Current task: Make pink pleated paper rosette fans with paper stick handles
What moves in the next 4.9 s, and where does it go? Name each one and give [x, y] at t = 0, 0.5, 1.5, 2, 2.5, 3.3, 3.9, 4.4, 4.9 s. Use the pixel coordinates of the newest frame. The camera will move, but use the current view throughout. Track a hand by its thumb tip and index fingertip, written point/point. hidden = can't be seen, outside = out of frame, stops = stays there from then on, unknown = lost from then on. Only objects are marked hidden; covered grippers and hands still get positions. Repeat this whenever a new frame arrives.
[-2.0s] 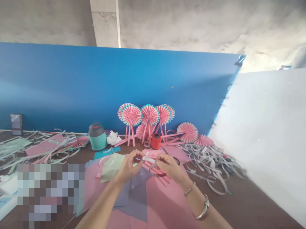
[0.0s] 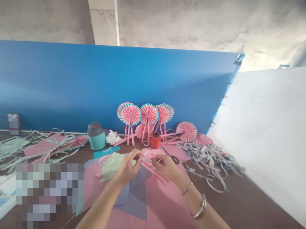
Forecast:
thin roll of white double-sided tape: [159, 168] [159, 171] [153, 182] [151, 176] [150, 176] [153, 173] [155, 171] [157, 170] [159, 169]
folded pink pleated paper: [145, 162] [146, 164] [141, 161] [137, 161] [135, 164] [135, 166] [135, 167] stops
left hand: [141, 158]/[143, 156] [141, 159]/[144, 156] [145, 158]/[145, 148] [138, 151]/[140, 146] [138, 152]/[141, 150] [139, 150]/[140, 156] unknown
right hand: [153, 162]/[156, 168] [154, 162]/[157, 168] [150, 161]/[153, 167] [141, 161]/[144, 163] [139, 160]/[143, 166] [142, 157]/[147, 163] [144, 154]/[145, 161] [147, 151]/[149, 159] [149, 151]/[149, 160]

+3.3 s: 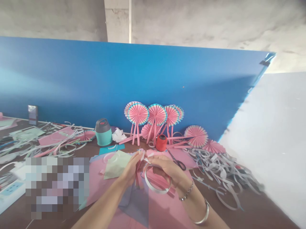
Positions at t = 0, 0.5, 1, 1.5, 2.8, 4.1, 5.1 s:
thin roll of white double-sided tape: [158, 178] [160, 176] [163, 175] [165, 176] [158, 186] [163, 186] [158, 186]
right hand: [148, 159]/[152, 166] [150, 157]/[150, 165] [154, 154]/[155, 163] [155, 154]/[155, 164] [148, 165]/[148, 169] [151, 162]/[149, 167] [149, 165]/[148, 170]

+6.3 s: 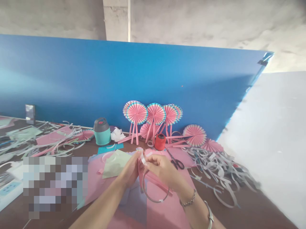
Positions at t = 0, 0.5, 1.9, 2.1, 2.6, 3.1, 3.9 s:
right hand: [147, 164]/[146, 169] [146, 163]/[145, 168] [145, 163]/[143, 166] [146, 160]/[144, 166] [145, 159]/[144, 165] [142, 161]/[141, 165] [142, 163]/[140, 165]

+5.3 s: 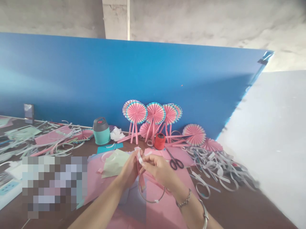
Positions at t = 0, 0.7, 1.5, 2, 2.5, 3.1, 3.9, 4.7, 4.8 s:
folded pink pleated paper: [140, 169] [140, 169] [139, 169] [140, 169] [140, 169] [140, 169] [140, 168] [137, 161] [137, 161]
left hand: [141, 150]/[142, 160] [142, 153]/[142, 159] [141, 149]/[139, 160] [141, 152]/[141, 159] [141, 152]/[142, 160] [141, 152]/[142, 160] [140, 150]/[142, 157] [136, 146]/[139, 153] [135, 146]/[138, 152]

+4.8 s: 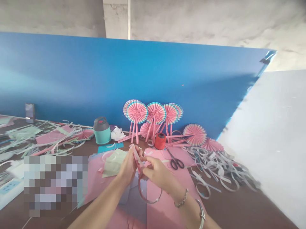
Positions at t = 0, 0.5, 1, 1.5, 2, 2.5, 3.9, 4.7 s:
thin roll of white double-sided tape: [150, 186] [151, 187] [156, 186] [163, 172] [159, 172] [158, 176] [158, 177] [157, 178]
left hand: [136, 145]/[139, 152] [135, 146]/[138, 152] [130, 146]/[133, 152] [128, 143]/[132, 147] stops
right hand: [141, 168]/[138, 163] [146, 164]/[140, 163] [147, 165]/[147, 154] [153, 159]/[155, 167] [148, 162]/[154, 171] [146, 163]/[152, 172] [145, 167]/[150, 176] [144, 167]/[149, 178]

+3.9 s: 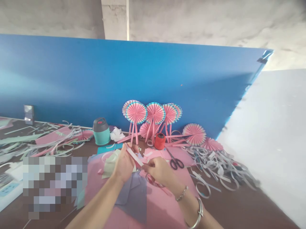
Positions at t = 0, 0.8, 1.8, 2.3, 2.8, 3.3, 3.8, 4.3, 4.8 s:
left hand: [127, 144]/[131, 147] [127, 143]/[131, 147] [127, 144]/[130, 148] [135, 148]/[131, 150] [133, 145]/[136, 146] [132, 146]/[135, 146] [133, 146]/[134, 146] [134, 146]/[138, 143] [140, 150]/[143, 147]

